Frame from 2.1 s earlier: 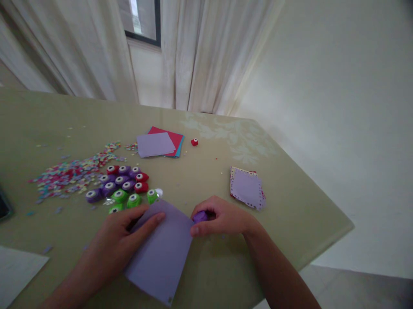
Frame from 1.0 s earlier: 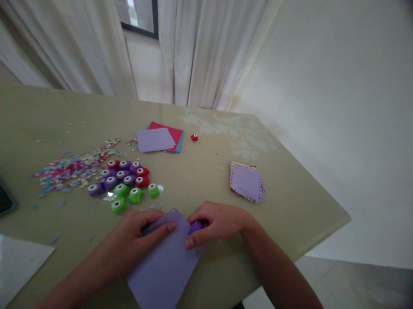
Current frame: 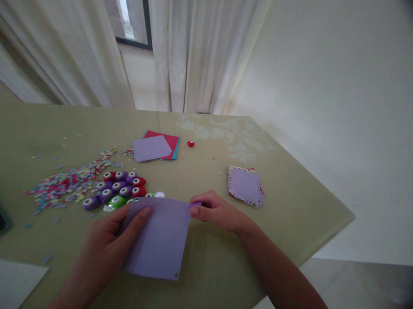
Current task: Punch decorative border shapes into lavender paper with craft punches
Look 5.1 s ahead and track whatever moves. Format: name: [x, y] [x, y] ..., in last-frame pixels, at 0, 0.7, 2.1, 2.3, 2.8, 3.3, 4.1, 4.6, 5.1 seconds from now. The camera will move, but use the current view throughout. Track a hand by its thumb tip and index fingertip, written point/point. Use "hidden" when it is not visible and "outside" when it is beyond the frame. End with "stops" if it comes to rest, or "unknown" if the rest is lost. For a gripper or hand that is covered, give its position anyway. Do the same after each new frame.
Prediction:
purple craft punch: [196, 205] [195, 211] [198, 202] [198, 204] [198, 203] [198, 194] [200, 197] [197, 201] [196, 200]
left hand: [152, 210]/[152, 212] [157, 211]/[157, 215] [158, 211]/[152, 222] [158, 212]/[150, 224] [154, 207]/[149, 217] [151, 207]/[146, 219] [156, 209]/[150, 223] [160, 210]/[154, 226] [159, 211]/[151, 227]
right hand: [185, 214]/[196, 220] [185, 224]/[193, 225] [190, 208]/[193, 210] [190, 214]/[186, 211] [187, 216]/[190, 210] [197, 189]/[194, 196] [195, 201]/[194, 200] [188, 213]/[191, 209] [188, 208]/[193, 208]

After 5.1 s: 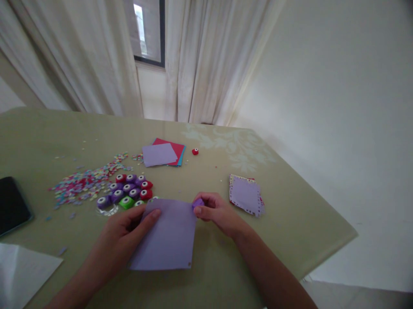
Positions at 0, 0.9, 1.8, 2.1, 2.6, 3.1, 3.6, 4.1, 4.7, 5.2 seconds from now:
lavender paper sheet: [166, 234] [167, 235] [164, 234] [165, 234] [164, 234] [165, 234] [174, 208] [166, 207] [168, 203] [116, 169]
purple craft punch: [198, 204] [198, 203] [201, 198] [201, 195] [198, 199] hidden hidden hidden hidden [198, 201]
right hand: [191, 211]/[195, 212] [190, 207]/[195, 212] [201, 191]/[196, 201] [191, 196]/[195, 196] [197, 190]/[192, 195] [194, 200]/[195, 209] [198, 191]/[201, 198] [192, 198]/[195, 201] [191, 198]/[196, 201] [193, 202]/[192, 192]

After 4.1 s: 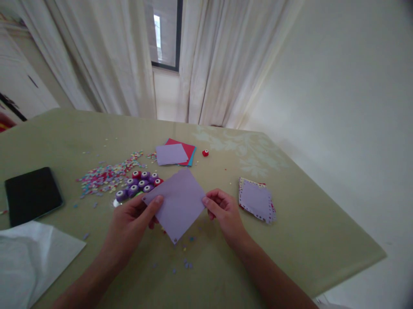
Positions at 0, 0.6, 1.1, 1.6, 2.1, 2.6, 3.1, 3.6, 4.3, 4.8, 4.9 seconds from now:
lavender paper sheet: [177, 204] [179, 201] [134, 166] [142, 163] [164, 176] [159, 175] [155, 181] [161, 184] [160, 186] [163, 186] [164, 186]
purple craft punch: hidden hidden [208, 201] [218, 185] stops
green craft punch: hidden hidden [166, 201] [166, 201] [183, 203] [187, 198] [184, 197] [180, 205] stops
left hand: [165, 197]/[159, 211] [153, 192]/[155, 206] [130, 181]/[129, 190] [139, 183]/[137, 185] [149, 187]/[150, 194] [157, 198]/[148, 191] [151, 189]/[144, 187] [163, 198]/[157, 211] [166, 200]/[161, 195] stops
right hand: [202, 197]/[205, 201] [202, 197]/[206, 201] [202, 202]/[202, 192] [180, 206]/[180, 188] [176, 209]/[179, 197] [174, 203]/[180, 195] [174, 205]/[177, 193] [167, 222]/[175, 209] [173, 209]/[176, 206] [173, 205]/[176, 209] [171, 208]/[173, 210]

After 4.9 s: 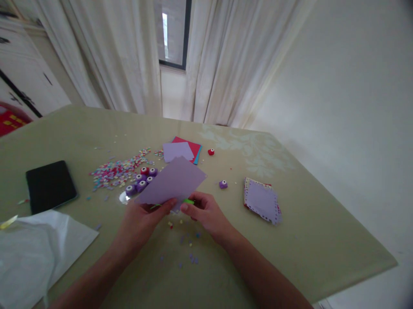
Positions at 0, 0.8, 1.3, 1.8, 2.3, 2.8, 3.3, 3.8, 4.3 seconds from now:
lavender paper sheet: [172, 183] [176, 185] [178, 187] [179, 188] [173, 181] [172, 184] [177, 187] stops
green craft punch: [188, 203] [181, 211] [181, 208] [182, 207] [189, 205] [202, 194] [202, 194] [202, 194] [196, 201]
left hand: [175, 198]/[170, 192] [176, 199]/[172, 195] [178, 200]/[175, 194] [178, 201]/[175, 196] [177, 198]/[173, 199] [173, 199]/[171, 205] [169, 195]/[165, 183] [166, 189]/[162, 176] [165, 187]/[163, 179]
right hand: [180, 205]/[180, 207] [179, 205]/[180, 213] [175, 210]/[178, 217] [174, 210]/[173, 214] [187, 199]/[187, 209] [202, 184]/[199, 195] [202, 186]/[198, 198] [202, 187]/[202, 201] [187, 202]/[193, 210]

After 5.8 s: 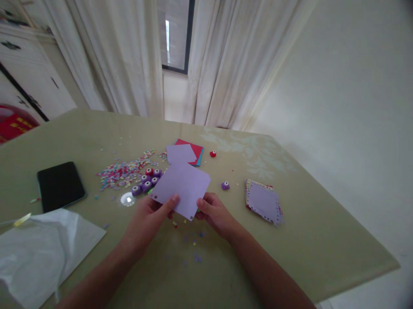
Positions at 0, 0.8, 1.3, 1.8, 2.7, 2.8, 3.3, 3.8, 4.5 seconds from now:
lavender paper sheet: [183, 189] [184, 188] [185, 184] [180, 194] [171, 187] [172, 184] [177, 182] [177, 182] [170, 181]
green craft punch: hidden hidden hidden hidden [197, 199] [198, 200] [193, 204] [189, 208] [206, 193]
left hand: [182, 195]/[173, 210] [192, 210]/[190, 213] [192, 209]/[190, 219] [194, 214]/[192, 216] [184, 204]/[183, 214] [184, 203]/[182, 211] [186, 204]/[182, 216] [187, 203]/[184, 218] [182, 199]/[177, 211]
right hand: [196, 200]/[189, 208] [196, 202]/[190, 204] [196, 201]/[192, 201] [203, 193]/[199, 196] [193, 198]/[195, 207] [192, 201]/[195, 209] [189, 203]/[191, 214] [187, 202]/[186, 215] [203, 183]/[204, 192]

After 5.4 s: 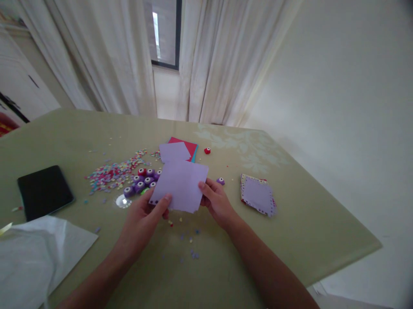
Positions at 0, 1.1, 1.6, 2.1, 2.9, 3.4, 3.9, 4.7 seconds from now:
lavender paper sheet: [180, 185] [165, 178] [168, 179] [170, 180] [166, 179] [178, 191] [177, 193] [165, 183]
green craft punch: hidden [189, 197] [186, 202] [181, 205] [199, 190] [208, 183] [201, 190] [187, 203]
left hand: [175, 195]/[170, 202] [173, 196]/[171, 209] [175, 197]/[172, 208] [177, 197]/[174, 212] [175, 196]/[171, 207] [173, 203]/[171, 213] [169, 194]/[171, 196] [173, 194]/[167, 213]
right hand: [199, 182]/[196, 189] [189, 192]/[187, 199] [182, 198]/[186, 204] [178, 201]/[179, 205] [202, 181]/[196, 191] [211, 173]/[202, 183] [194, 187]/[196, 196] [186, 193]/[187, 205]

